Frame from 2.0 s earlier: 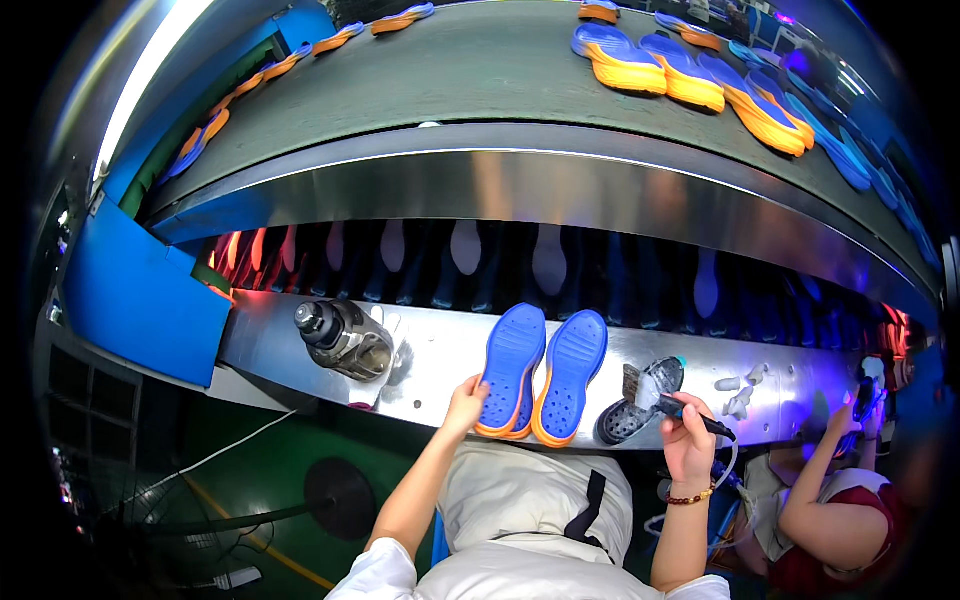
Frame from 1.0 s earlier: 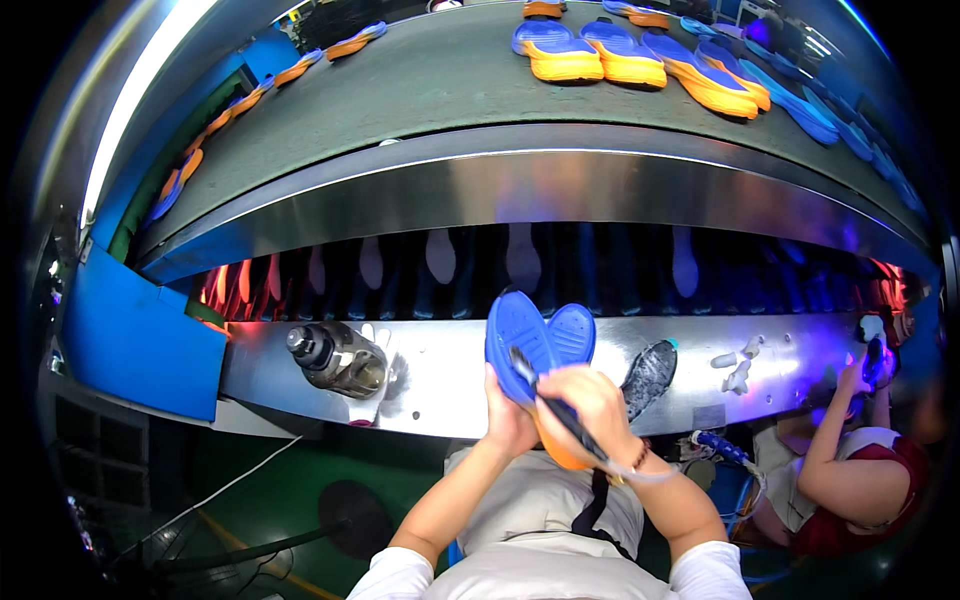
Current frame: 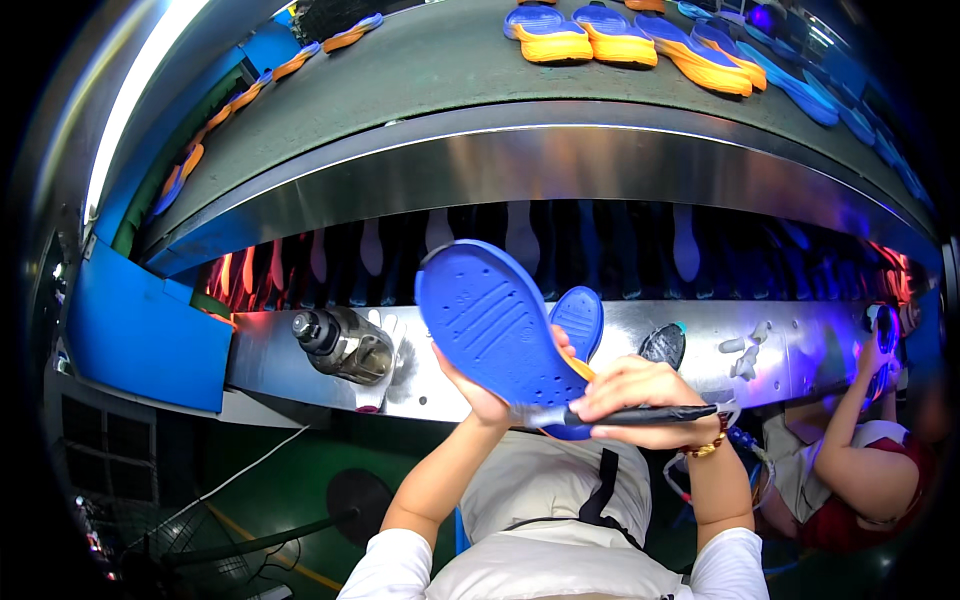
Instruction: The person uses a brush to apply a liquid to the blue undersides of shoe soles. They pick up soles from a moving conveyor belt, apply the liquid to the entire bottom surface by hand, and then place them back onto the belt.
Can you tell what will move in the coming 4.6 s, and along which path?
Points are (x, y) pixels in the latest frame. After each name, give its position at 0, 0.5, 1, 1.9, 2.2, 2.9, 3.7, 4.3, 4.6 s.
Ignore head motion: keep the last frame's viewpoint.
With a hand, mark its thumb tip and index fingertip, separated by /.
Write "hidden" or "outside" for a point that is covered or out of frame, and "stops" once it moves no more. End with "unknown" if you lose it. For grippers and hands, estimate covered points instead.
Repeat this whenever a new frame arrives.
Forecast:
black-handled glue brush: (622, 415) (630, 399) (613, 427) (652, 436) (655, 417) (628, 404) (617, 411) (635, 419) (638, 439)
blue and orange shoe sole: (498, 336) (474, 318) (556, 283) (564, 394) (551, 378) (538, 360) (541, 293) (551, 269) (598, 316)
left hand: (422, 343)/(540, 312) (391, 325)/(505, 282) (493, 348)/(560, 322) (517, 375)/(552, 380) (483, 351)/(523, 353) (475, 316)/(555, 307) (487, 338)/(548, 301) (475, 303)/(542, 278) (521, 308)/(579, 312)
right hand: (597, 433)/(587, 414) (605, 416)/(600, 395) (594, 441)/(586, 418) (641, 451)/(628, 438) (638, 435)/(630, 416) (603, 415)/(600, 396) (613, 426)/(610, 403) (611, 437)/(607, 414) (609, 462)/(601, 443)

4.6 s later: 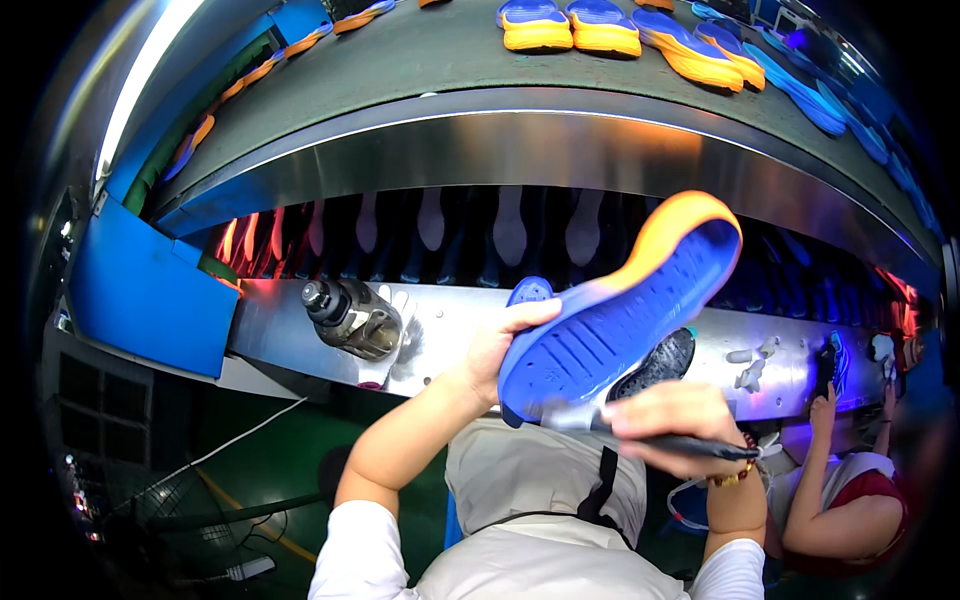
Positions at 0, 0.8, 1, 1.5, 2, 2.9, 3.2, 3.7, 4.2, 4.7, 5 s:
black-handled glue brush: (648, 435) (662, 407) (696, 334) (695, 378) (701, 377) (684, 377) (658, 343) (615, 419) (670, 395) (669, 436) (672, 434)
blue and orange shoe sole: (618, 312) (593, 357) (588, 347) (414, 228) (204, 133) stops
blue and orange shoe sole: (534, 24) (534, 24) (534, 24) (534, 24) (534, 24) (510, 343) (592, 361) (561, 342) (590, 360) (543, 325) (537, 313)
left hand: (545, 298)/(600, 306) (554, 343)/(589, 345) (541, 336)/(580, 338) (294, 292)/(393, 209) (491, 28)/(465, 10) (488, 354)/(531, 345) (534, 330)/(615, 336) (511, 324)/(584, 323) (532, 326)/(609, 326) (459, 328)/(580, 306) (449, 316)/(572, 287)
right hand: (618, 455)/(613, 436) (650, 424)/(635, 402) (677, 330)/(669, 316) (715, 377)/(701, 366) (705, 373)/(693, 363) (682, 384)/(679, 362) (654, 347)/(649, 331) (599, 416)/(598, 403) (652, 412)/(642, 391) (647, 455)/(639, 437) (656, 453)/(650, 439)

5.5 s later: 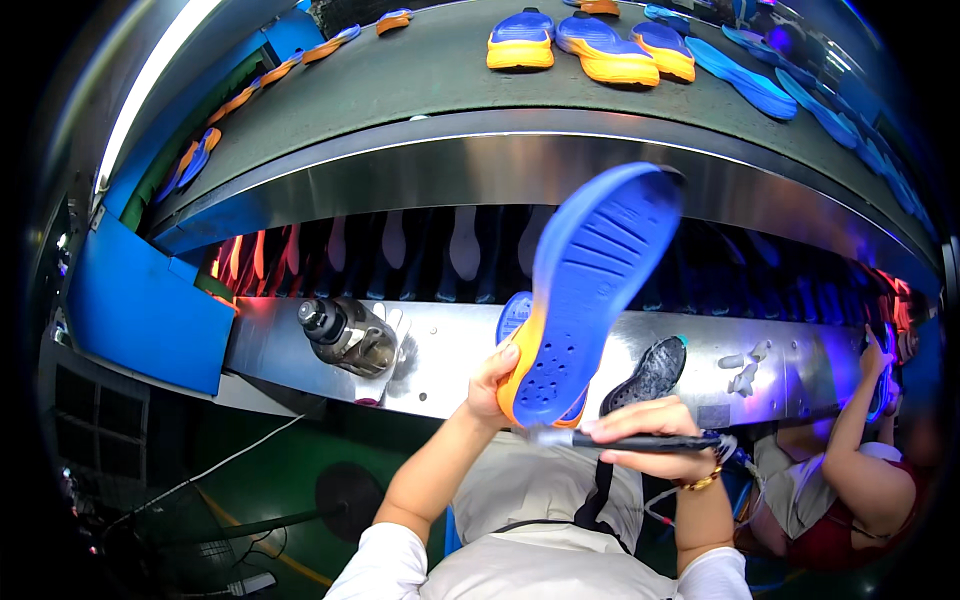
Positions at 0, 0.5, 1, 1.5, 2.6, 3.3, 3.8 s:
black-handled glue brush: (627, 441) (638, 453) (663, 422) (627, 376) (634, 403) (641, 422) (667, 451)
blue and orange shoe sole: (588, 292) (605, 397) (585, 387) (557, 372) (556, 297) (598, 280) (642, 387)
left hand: (511, 346)/(567, 318) (569, 387)/(595, 389) (519, 359)/(558, 374) (500, 327)/(574, 329) (471, 339)/(550, 296) (507, 314)/(564, 291) (588, 364)/(607, 382)
right hand: (606, 456)/(597, 436) (626, 467)/(609, 456) (650, 437)/(642, 421) (607, 383)/(604, 365) (628, 410)/(621, 391) (617, 444)/(613, 425) (655, 456)/(631, 452)

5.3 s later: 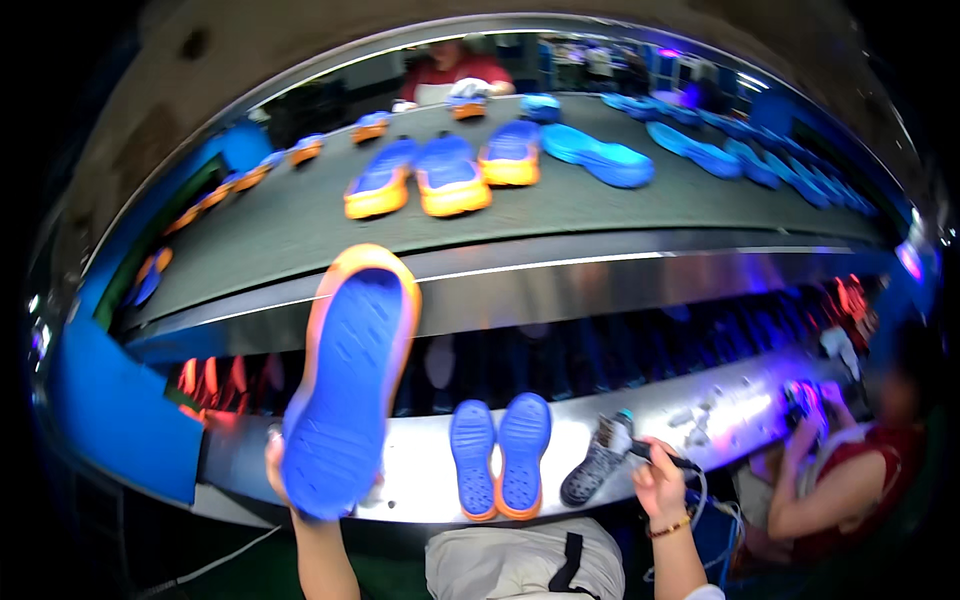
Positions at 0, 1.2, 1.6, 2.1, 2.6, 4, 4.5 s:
black-handled glue brush: (645, 450) (621, 451) (589, 448) (574, 413) (592, 459) (609, 498) (580, 481)
blue and orange shoe sole: (350, 382) hidden (176, 275) stops
blue and orange shoe sole: (381, 180) (328, 279) (483, 458) (535, 468) (521, 462) (462, 426) (504, 382)
left hand: (267, 435)/(326, 397) (310, 369)/(328, 362) (421, 452)/(482, 440) (475, 449)/(545, 441) (461, 445)/(542, 444) (387, 438)/(477, 399) (447, 465)/(516, 408)
right hand: (655, 449)/(647, 439) (615, 451)/(608, 437) (576, 457)/(569, 440) (558, 412)/(554, 402) (568, 470)/(561, 455) (587, 518)/(581, 502) (575, 492)/(569, 475)

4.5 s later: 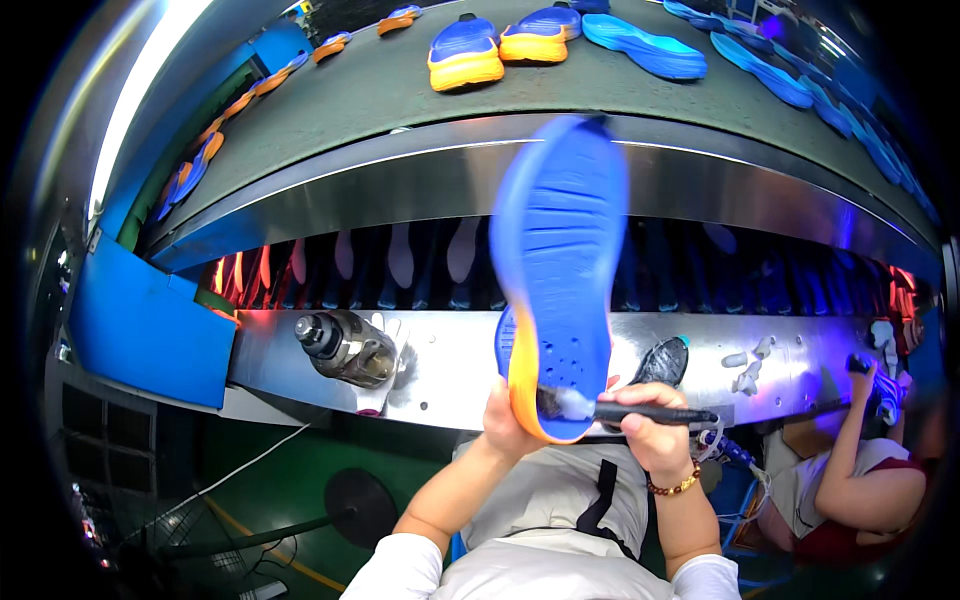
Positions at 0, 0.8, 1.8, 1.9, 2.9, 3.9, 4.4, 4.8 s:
black-handled glue brush: (627, 411) (662, 462) (629, 398) (621, 386) (632, 421) (658, 485) (660, 438) (671, 406)
blue and orange shoe sole: (559, 277) (592, 406) (538, 372) (547, 379) (503, 304) (631, 296) (607, 394) (597, 361)
left hand: (479, 372)/(569, 312) (552, 386)/(582, 405) (471, 320)/(559, 320) (481, 326)/(565, 325) (407, 299)/(518, 261) (544, 296)/(603, 299) (594, 364)/(607, 388) (560, 341)/(600, 349)
right hand: (620, 423)/(616, 402) (641, 476)/(625, 467) (611, 409)/(607, 387) (600, 395)/(597, 375) (625, 438)/(620, 414) (623, 498)/(613, 486) (670, 468)/(645, 467) (651, 428)/(636, 405)

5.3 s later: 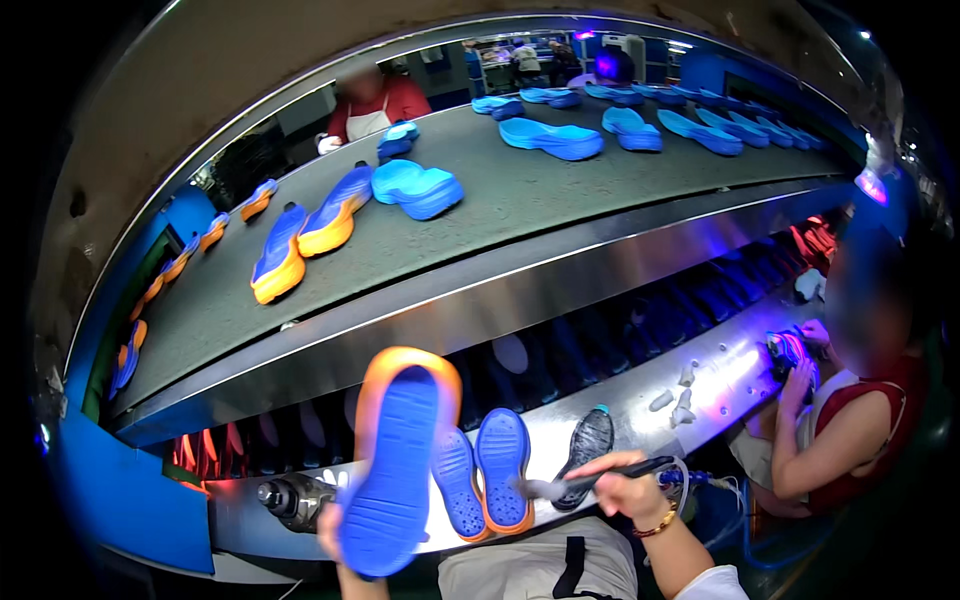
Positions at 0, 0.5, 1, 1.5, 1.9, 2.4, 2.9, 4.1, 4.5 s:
black-handled glue brush: (597, 477) (601, 466) (612, 463) (636, 455) (616, 451) (606, 452) (548, 430) (548, 504) (572, 521)
blue and orange shoe sole: (396, 460) (155, 339) stops
blue and orange shoe sole: (279, 255) (279, 255) (293, 227) (424, 185) (417, 194) stops
blue and orange shoe sole: (334, 211) (334, 211) (346, 205) (488, 168) stops
blue and orange shoe sole: (458, 483) (458, 483) (458, 483) (458, 483) (467, 480) (424, 532) (511, 491) (451, 475) (424, 469)
left hand: (325, 496)/(383, 461) (234, 272)/(221, 260) (350, 247)/(334, 227) (473, 223)/(457, 187) (484, 512)/(449, 503) (397, 527)/(454, 511) (456, 483)/(533, 463) (394, 489)/(477, 451) (364, 483)/(438, 439)
right hand: (596, 482)/(580, 477) (605, 462)/(594, 456) (617, 458)/(606, 455) (636, 449)/(623, 444) (621, 442)/(608, 439) (608, 457)/(602, 437) (540, 432)/(533, 422) (541, 518)/(529, 507) (567, 537)/(550, 528)

